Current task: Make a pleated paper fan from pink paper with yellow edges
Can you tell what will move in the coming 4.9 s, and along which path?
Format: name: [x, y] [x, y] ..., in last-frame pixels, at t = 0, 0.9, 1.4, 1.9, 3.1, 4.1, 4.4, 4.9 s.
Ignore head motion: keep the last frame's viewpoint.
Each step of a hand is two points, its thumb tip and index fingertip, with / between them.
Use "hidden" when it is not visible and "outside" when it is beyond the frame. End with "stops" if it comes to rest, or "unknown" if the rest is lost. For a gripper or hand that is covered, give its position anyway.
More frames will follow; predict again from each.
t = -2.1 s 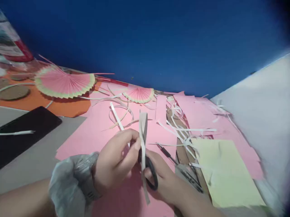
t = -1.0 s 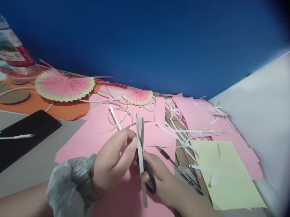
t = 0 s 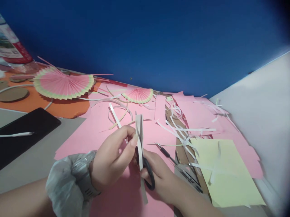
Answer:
pale yellow paper strip: [140, 154] [141, 158] stops
left hand: [136, 137]/[136, 146] [136, 139]/[136, 148] [138, 142]/[139, 152] [139, 140]/[138, 150] [138, 141]/[137, 150] stops
right hand: [140, 170]/[133, 167] [143, 175]/[131, 167] [147, 179]/[128, 165] [148, 178]/[135, 170] [144, 175]/[125, 163] [144, 173]/[127, 164] [144, 173]/[129, 164] [143, 170]/[132, 167]

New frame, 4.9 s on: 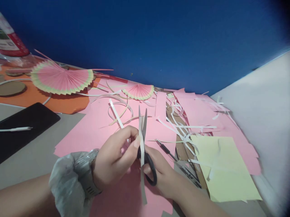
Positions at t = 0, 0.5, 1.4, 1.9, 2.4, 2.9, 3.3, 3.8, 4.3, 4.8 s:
pale yellow paper strip: [142, 155] [141, 156] [141, 156] [141, 156] [141, 160] [141, 160] [140, 161] stops
left hand: [139, 138]/[137, 148] [136, 135]/[136, 142] [137, 136]/[137, 146] [136, 134]/[135, 142] [135, 134]/[135, 143] [135, 133]/[136, 142] [136, 134]/[137, 142] stops
right hand: [144, 166]/[132, 162] [142, 166]/[136, 164] [142, 167]/[132, 162] [136, 163]/[136, 164] [142, 169]/[136, 164] [142, 168]/[130, 163] [141, 167]/[128, 160] [141, 168]/[127, 160] [141, 167]/[126, 157] [141, 167]/[128, 159]

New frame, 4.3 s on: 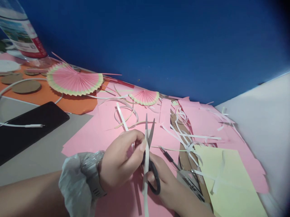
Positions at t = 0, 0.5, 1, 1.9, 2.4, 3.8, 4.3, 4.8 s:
right hand: [148, 174]/[131, 161] [149, 174]/[133, 164] [151, 175]/[132, 162] [150, 174]/[136, 168] [151, 173]/[137, 167] [151, 175]/[131, 161] stops

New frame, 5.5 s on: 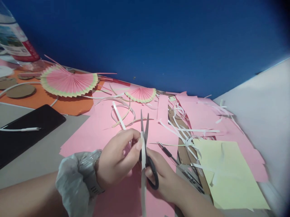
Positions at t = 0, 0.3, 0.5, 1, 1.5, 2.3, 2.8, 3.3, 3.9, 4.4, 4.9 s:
pale yellow paper strip: [143, 169] [143, 169] [143, 169] [143, 169] [143, 169] [141, 171] [142, 172] [141, 172] [141, 173] stops
right hand: [146, 170]/[128, 157] [146, 167]/[130, 158] [148, 169]/[132, 162] [146, 168]/[130, 160] [146, 167]/[133, 164] [143, 170]/[130, 162] [144, 168]/[127, 156] [146, 168]/[135, 166] [146, 171]/[130, 161] [137, 169]/[137, 166] [140, 170]/[141, 166]

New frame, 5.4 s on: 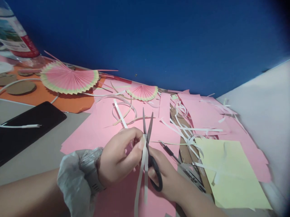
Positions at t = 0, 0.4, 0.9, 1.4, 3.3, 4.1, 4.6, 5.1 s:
black-handled scissors: [147, 145] [150, 140] [165, 133] [165, 135] [191, 132] [188, 133] [186, 133] [178, 132]
pale yellow paper strip: [141, 172] [140, 173] [144, 172] [135, 165] [133, 106] [133, 119] [129, 117] [135, 119]
narrow pale yellow paper strip: hidden [149, 174] [145, 175] [143, 172] [131, 108] [132, 115] [132, 118] [138, 120]
straight whitish paper strip: [123, 119] [123, 119] [123, 119] [123, 119] [123, 119] [123, 119] [134, 128] [135, 128]
left hand: [141, 140]/[140, 149] [140, 135]/[141, 145] [147, 140]/[145, 144] [149, 138]/[151, 146] [128, 116]/[127, 103] [130, 127]/[134, 107] [128, 119]/[130, 104] [136, 116]/[138, 118]
right hand: [144, 171]/[145, 164] [150, 161]/[144, 162] [146, 145]/[147, 149] [142, 151]/[146, 150] [168, 135]/[163, 139] [166, 136]/[161, 142] [165, 137]/[160, 140] [156, 137]/[154, 129]

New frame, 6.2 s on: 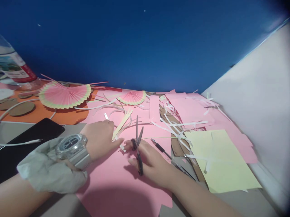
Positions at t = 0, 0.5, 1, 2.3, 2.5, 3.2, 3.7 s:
black-handled scissors: [137, 145] [145, 138] [173, 130] [169, 127] stops
pale yellow paper strip: [121, 125] [117, 120] [113, 137] [109, 140] stops
narrow pale yellow paper strip: [123, 126] [119, 122] [119, 135] [115, 137] stops
straight whitish paper strip: [114, 131] hidden hidden [90, 146] stops
thin curved paper sliver: [129, 127] [125, 127] [125, 140] [122, 139] stops
long thin whitish paper strip: [98, 107] [98, 107] [98, 107] [98, 107] [101, 107] [107, 103] [103, 109]
left hand: [123, 135]/[110, 134] [106, 125]/[104, 131] [107, 137]/[107, 136] unknown
right hand: [129, 158]/[126, 152] [133, 152]/[132, 148] [154, 132]/[150, 131] [153, 132]/[148, 131] [152, 132]/[147, 133] [152, 133]/[147, 134] [151, 135]/[147, 135]

